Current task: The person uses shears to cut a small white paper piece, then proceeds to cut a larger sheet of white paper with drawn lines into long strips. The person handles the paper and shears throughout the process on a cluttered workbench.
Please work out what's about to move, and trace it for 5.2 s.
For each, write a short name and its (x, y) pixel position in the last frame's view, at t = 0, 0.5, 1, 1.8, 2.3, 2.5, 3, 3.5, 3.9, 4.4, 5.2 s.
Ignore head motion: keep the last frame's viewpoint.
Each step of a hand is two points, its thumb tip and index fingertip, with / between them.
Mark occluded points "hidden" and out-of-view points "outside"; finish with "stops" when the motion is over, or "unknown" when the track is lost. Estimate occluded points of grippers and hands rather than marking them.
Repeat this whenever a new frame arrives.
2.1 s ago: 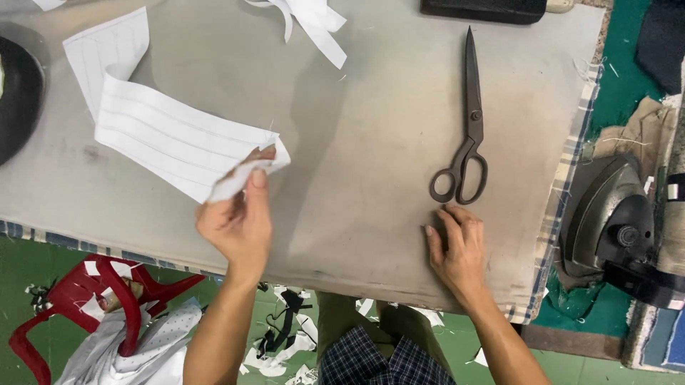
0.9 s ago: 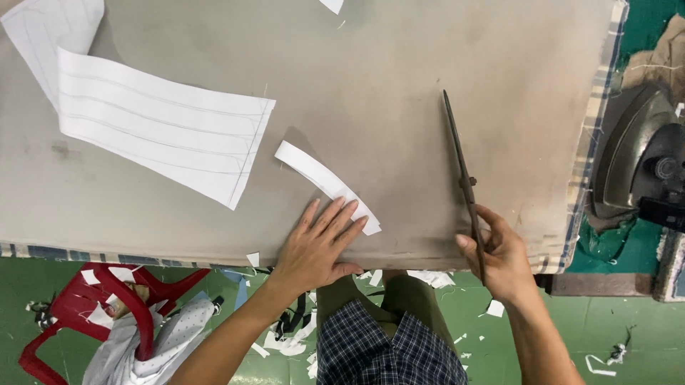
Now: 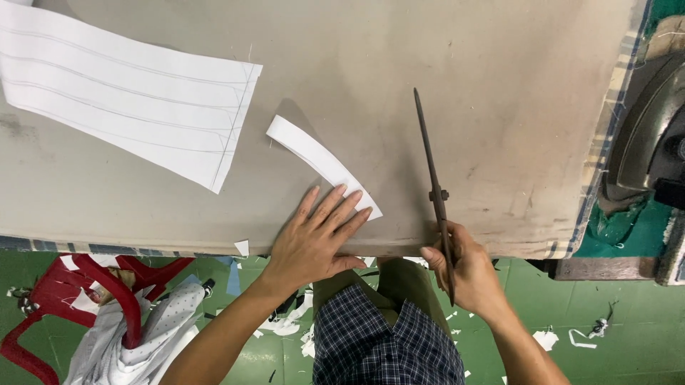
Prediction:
large dark metal shears: (439, 197) (418, 182) (406, 161) (405, 160) (406, 161) (410, 167) (435, 293) (425, 303) (414, 289) (416, 282) (420, 284)
left hand: (371, 270)/(371, 210) (372, 266)/(372, 210) (373, 264)/(372, 210) (364, 253)/(352, 186) (375, 267)/(368, 206) (375, 265)/(369, 206) (374, 266)/(366, 204) stops
right hand: (423, 253)/(435, 232) (403, 235)/(428, 215) (381, 214)/(420, 195) (378, 214)/(421, 194) (377, 215)/(420, 195) (390, 223)/(420, 203) (444, 354)/(443, 321) (448, 350)/(429, 345) (427, 334)/(419, 326) (427, 331)/(423, 320) (434, 333)/(429, 329)

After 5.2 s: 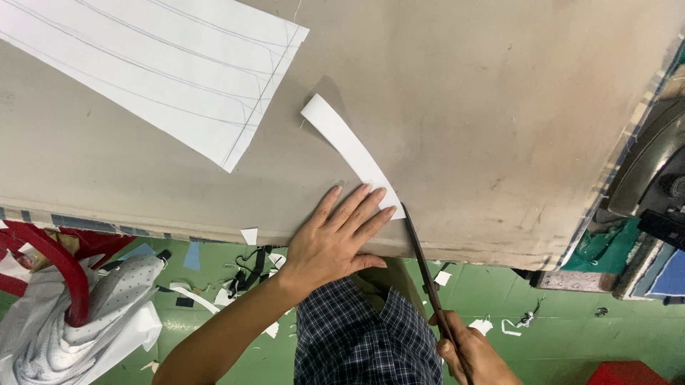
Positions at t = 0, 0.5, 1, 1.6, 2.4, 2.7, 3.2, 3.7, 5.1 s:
large dark metal shears: (430, 288) (429, 289) (432, 288) (435, 286) (434, 284) (436, 283) (438, 279) (438, 278) (458, 268)
right hand: (438, 336)/(426, 328) (434, 337)/(425, 326) (435, 334)/(430, 324) (444, 333)/(432, 328) (440, 333)/(435, 322) (441, 332)/(438, 325) (446, 326)/(436, 316) (444, 327)/(439, 318) (469, 316)/(446, 304)

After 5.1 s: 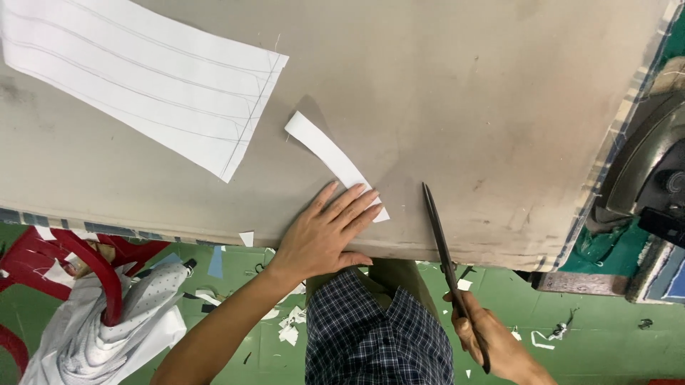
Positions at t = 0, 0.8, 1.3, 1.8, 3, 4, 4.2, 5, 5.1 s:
large dark metal shears: (448, 268) (479, 270) (469, 277) (431, 307) (410, 280) (410, 278) (426, 270) (495, 120) (477, 117)
small curved white paper strip: (338, 161) (270, 89) (347, 147) (351, 147) (358, 149) (359, 151) (357, 150) (314, 108) (308, 116)
left hand: (376, 266)/(381, 203) (293, 81)/(282, 77) (377, 253)/(374, 200) (368, 260)/(379, 202) (362, 258)/(373, 196) (363, 258)/(373, 196) (363, 259)/(373, 197) (312, 117)/(269, 140) (310, 142)/(282, 174)
right hand: (457, 314)/(439, 304) (471, 307)/(452, 291) (463, 319)/(446, 298) (439, 350)/(426, 330) (418, 330)/(412, 322) (418, 327)/(410, 319) (426, 319)/(418, 312) (463, 168)/(483, 132) (471, 171)/(474, 128)

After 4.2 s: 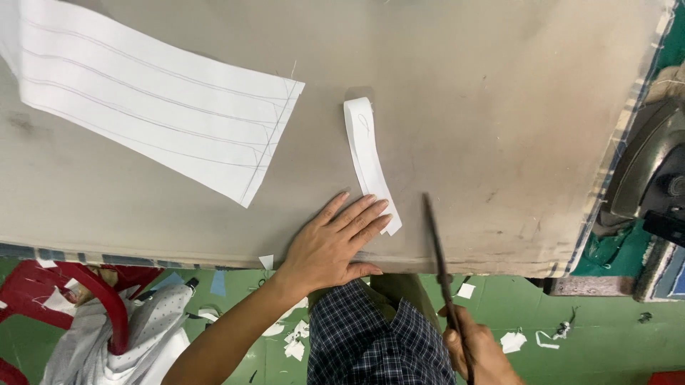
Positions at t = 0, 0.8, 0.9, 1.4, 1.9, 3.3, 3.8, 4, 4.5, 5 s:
large dark metal shears: (444, 282) (510, 137) (491, 134) outside outside (605, 267) (551, 244) (536, 251) (533, 257) (515, 259)
small curved white paper strip: (367, 166) (334, 140) (331, 152) (403, 183) outside stops
large white paper sheet with drawn lines: (150, 99) (150, 99) (150, 99) (150, 99) (150, 99) (295, 159) (298, 159) (293, 155) (298, 146) (306, 148)
left hand: (385, 275)/(391, 214) (339, 144)/(297, 167) (343, 170)/(314, 201) (411, 240)/(408, 238) outside (352, 166)/(297, 137) (506, 277)/(500, 235) (418, 237)/(377, 209) (410, 219)/(369, 196) (407, 210)/(367, 183)
right hand: (446, 330)/(436, 324) (474, 180)/(492, 145) (481, 182)/(482, 141) (476, 134)/(458, 149) outside (569, 263)/(529, 253) (540, 231)/(539, 248) (538, 240)/(540, 250) (567, 274)/(550, 239) (546, 277)/(533, 273)

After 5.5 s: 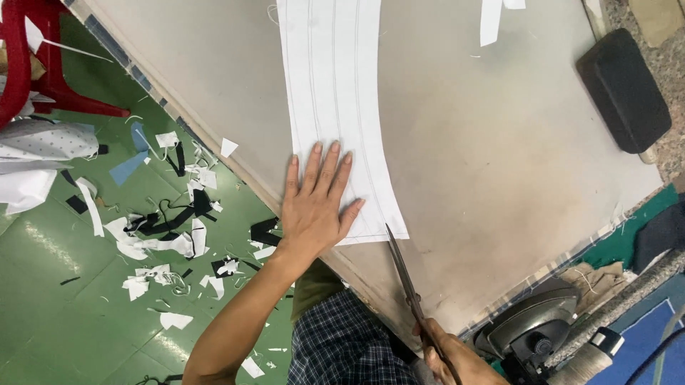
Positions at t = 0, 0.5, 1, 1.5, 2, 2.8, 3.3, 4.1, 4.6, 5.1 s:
large dark metal shears: (413, 299) (403, 280) (402, 279) (403, 279) (404, 277) (390, 249) (388, 241) (380, 218) (378, 219) (379, 211)
left hand: (364, 198)/(349, 152) (360, 195)/(349, 152) (359, 195)/(348, 152) (360, 194)/(349, 151) (360, 194)/(349, 151) (357, 192)/(344, 148) (358, 194)/(343, 149) (339, 123)/(330, 71) (338, 121)/(330, 71) unknown
right hand: (428, 328)/(409, 340) (414, 305)/(418, 341) (408, 321)/(403, 317) (409, 323)/(407, 325) (412, 320)/(404, 317) (394, 294)/(393, 303) (396, 293)/(387, 293) (379, 269)/(381, 275) (377, 268)/(376, 278) (382, 263)/(385, 280)

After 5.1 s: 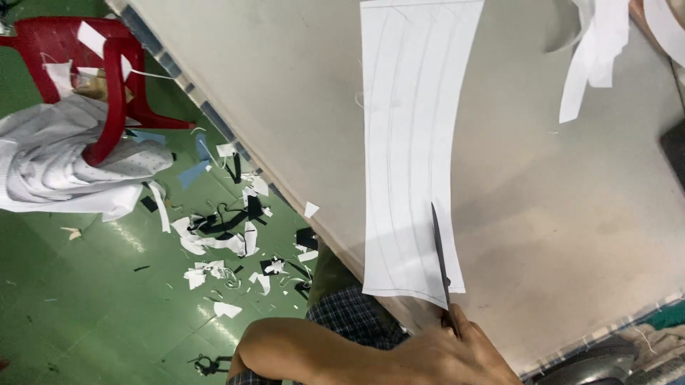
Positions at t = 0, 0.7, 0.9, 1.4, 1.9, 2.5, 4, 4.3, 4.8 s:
large dark metal shears: (445, 282) (438, 263) (435, 263) (435, 263) (432, 238) (429, 233) (423, 208) (426, 204) (425, 174)
right hand: (444, 327)/(444, 337) (428, 303)/(421, 306) (424, 300)/(423, 312) (424, 296)/(416, 296) (422, 278)/(421, 287) (418, 269)/(412, 271) (411, 242)/(412, 261) (415, 240)/(411, 254) (409, 209)/(409, 226)

